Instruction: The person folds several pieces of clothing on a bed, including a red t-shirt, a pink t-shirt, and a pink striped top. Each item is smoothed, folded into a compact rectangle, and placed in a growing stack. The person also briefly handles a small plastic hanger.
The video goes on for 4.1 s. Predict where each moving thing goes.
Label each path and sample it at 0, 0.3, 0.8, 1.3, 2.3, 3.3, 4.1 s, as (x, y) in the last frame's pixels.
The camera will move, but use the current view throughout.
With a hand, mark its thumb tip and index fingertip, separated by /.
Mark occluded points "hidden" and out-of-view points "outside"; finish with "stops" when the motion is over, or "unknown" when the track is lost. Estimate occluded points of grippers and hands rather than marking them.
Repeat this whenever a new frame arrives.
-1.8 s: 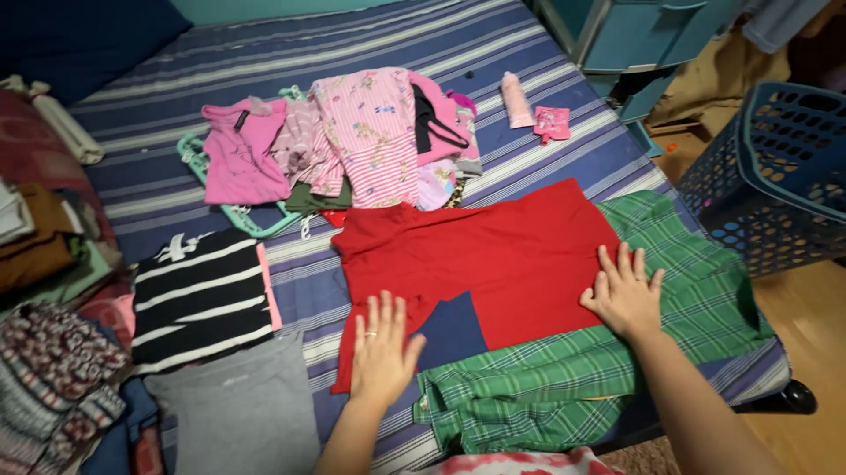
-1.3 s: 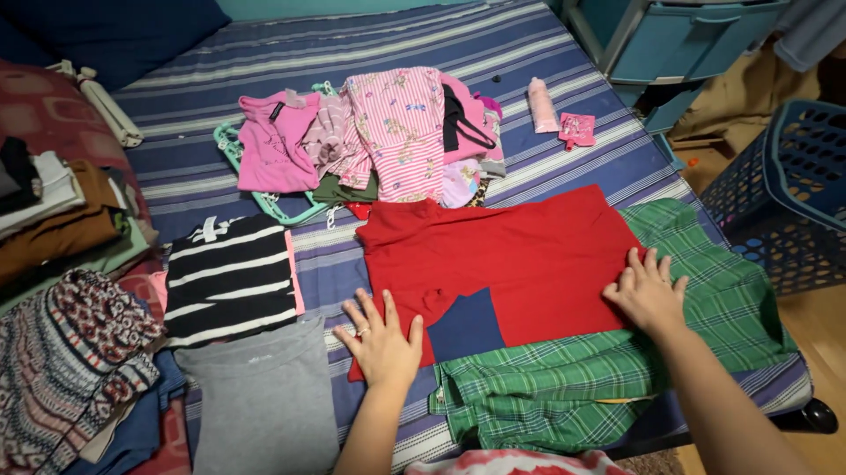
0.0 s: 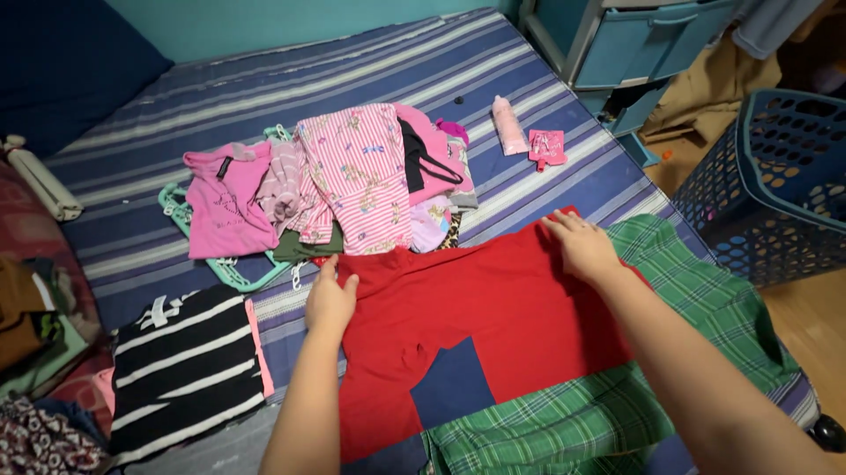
red t-shirt with white and navy panels: (476, 323) (473, 326) (492, 319) (493, 338) (497, 346) (493, 343) (490, 338)
left hand: (354, 276)/(331, 253) (367, 273)/(354, 261) (353, 265)/(352, 255) (351, 366)/(355, 358) (346, 312)/(340, 324) (367, 328)/(357, 320) (471, 339)/(472, 309)
right hand: (570, 258)/(545, 218) (572, 263)/(546, 218) (586, 225)/(581, 212) (627, 281)/(621, 271) (579, 299)/(588, 263) (576, 299)/(581, 267) (494, 320)/(492, 280)

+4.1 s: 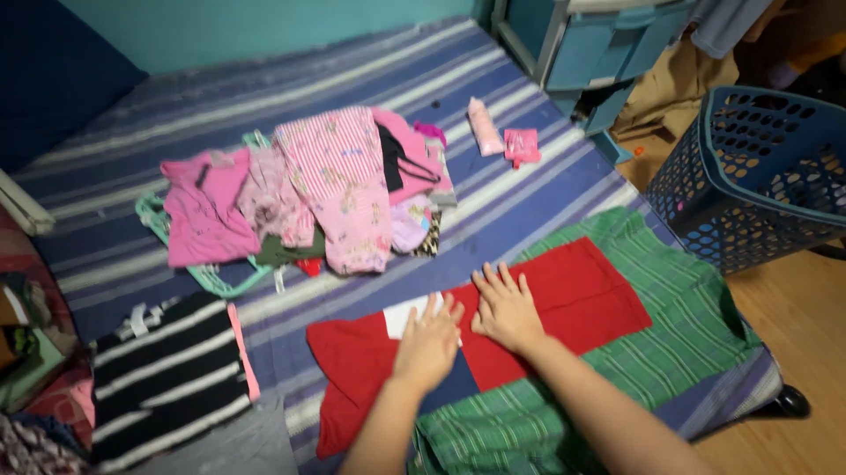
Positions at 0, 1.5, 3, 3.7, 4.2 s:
red t-shirt with white and navy panels: (478, 332) (478, 332) (433, 351) (427, 356) (433, 351)
left hand: (458, 335)/(458, 307) (418, 372)/(400, 338) (462, 326)/(462, 312) (469, 340)/(454, 322) (491, 361)/(471, 319)
right hand: (480, 317)/(477, 277) (526, 324)/(535, 284) (482, 348)/(470, 321) (491, 324)/(489, 282) (520, 316)/(516, 292)

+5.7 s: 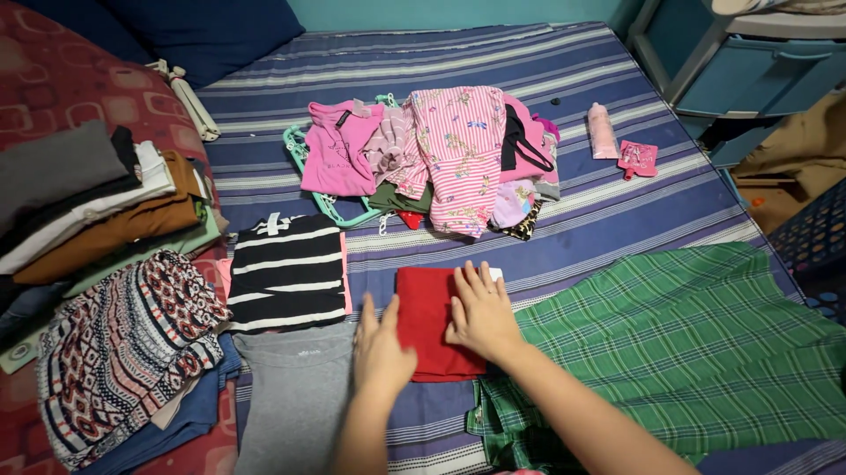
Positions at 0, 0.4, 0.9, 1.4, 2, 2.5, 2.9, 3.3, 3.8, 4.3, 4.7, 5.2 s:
red t-shirt with white and navy panels: (443, 323) (451, 327) (451, 327) (448, 323) (400, 317) (404, 358) (379, 368) (326, 387) (330, 392) (337, 388) stops
left hand: (404, 348)/(393, 293) (456, 307)/(442, 276) (444, 301)/(424, 274) (451, 320)/(435, 291) (376, 320)/(399, 304) (381, 341)/(407, 306) (305, 370)/(346, 338) (273, 399)/(269, 382) (263, 409)/(238, 387) (266, 357)/(268, 344) (266, 351)/(266, 340) (270, 361)/(269, 346)
right hand: (453, 308)/(459, 268) (444, 324)/(455, 280) (472, 322)/(476, 282) (484, 308)/(498, 273) (412, 333)/(408, 301) (422, 370)/(409, 312) (426, 366)/(415, 341) (351, 385)/(350, 346) (364, 355)/(368, 337) (368, 351)/(379, 335) stops

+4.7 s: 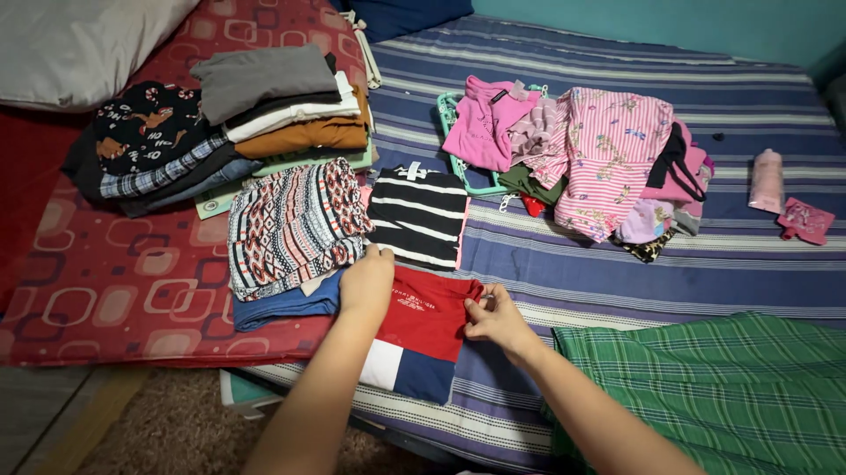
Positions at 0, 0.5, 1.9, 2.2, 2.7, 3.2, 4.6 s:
red t-shirt with white and navy panels: (416, 330) (419, 332) (409, 335) (418, 313) (488, 293) stops
left hand: (378, 271)/(380, 262) (378, 281)/(381, 268) (418, 332)/(389, 304) (431, 329)/(395, 292) (519, 317)/(521, 283) (603, 280)/(608, 249) (494, 140)/(477, 121)
right hand: (466, 304)/(477, 299) (467, 305)/(476, 300) (394, 304)/(381, 277) (425, 285)/(412, 270) (644, 376)/(622, 350) (784, 432)/(767, 385) (615, 373)/(619, 314)

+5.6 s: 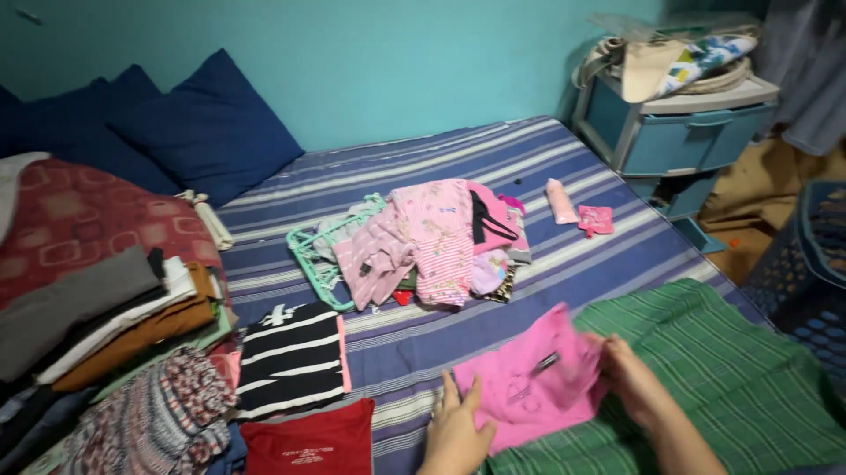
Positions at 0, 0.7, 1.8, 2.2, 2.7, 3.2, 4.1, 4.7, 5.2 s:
pink t-shirt: (531, 379) (512, 359) (507, 375) (502, 369) (522, 321) (773, 334) (445, 312) (464, 338) (491, 340)
left hand: (496, 425)/(481, 374) (510, 401)/(508, 377) (474, 361)/(477, 355) (446, 372)/(451, 334) (445, 335)/(444, 312) (701, 457)/(652, 446) (443, 404)/(445, 391) (381, 459)/(372, 473) (396, 348)/(388, 364)
right hand: (601, 338)/(592, 333) (561, 355)/(577, 341) (529, 386)/(517, 331) (526, 369)/(521, 338) (631, 279)/(628, 260) (755, 213)/(824, 183) (495, 401)/(467, 356) (657, 382)/(612, 346) (607, 303)/(609, 296)

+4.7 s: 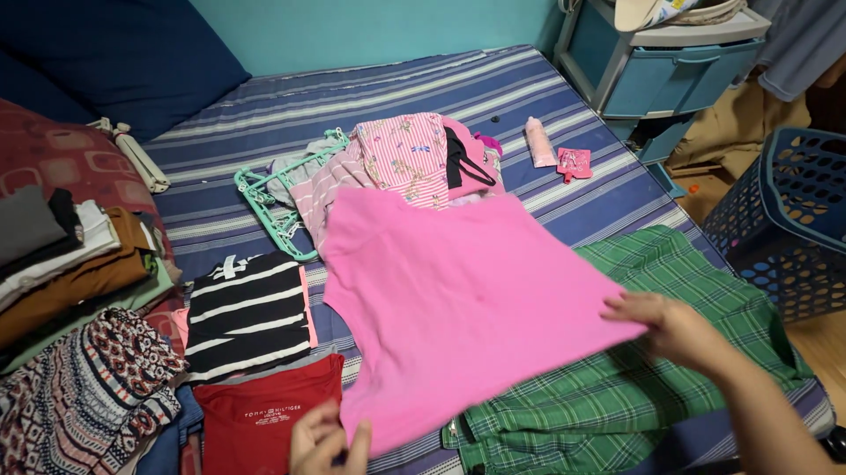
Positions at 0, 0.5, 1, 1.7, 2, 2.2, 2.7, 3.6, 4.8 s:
pink t-shirt: (449, 303) (477, 305) (504, 250) (497, 315) (492, 287) (494, 287) (524, 283) (503, 280) (511, 316)
left hand: (364, 425)/(355, 438) (379, 316)/(370, 331) (316, 323)/(305, 323) (365, 318)/(366, 324) (372, 299)/(378, 313) (372, 311)/(375, 316) (319, 210)/(316, 208) (385, 346)/(369, 328) (437, 337)/(445, 324)
right hand: (641, 346)/(599, 311) (596, 268)/(598, 261) (767, 255)/(764, 235) (681, 281)/(669, 284) (621, 306)/(605, 287) (625, 297)/(621, 285) (659, 193)/(653, 170) (643, 299)/(636, 286) (609, 317)/(594, 299)

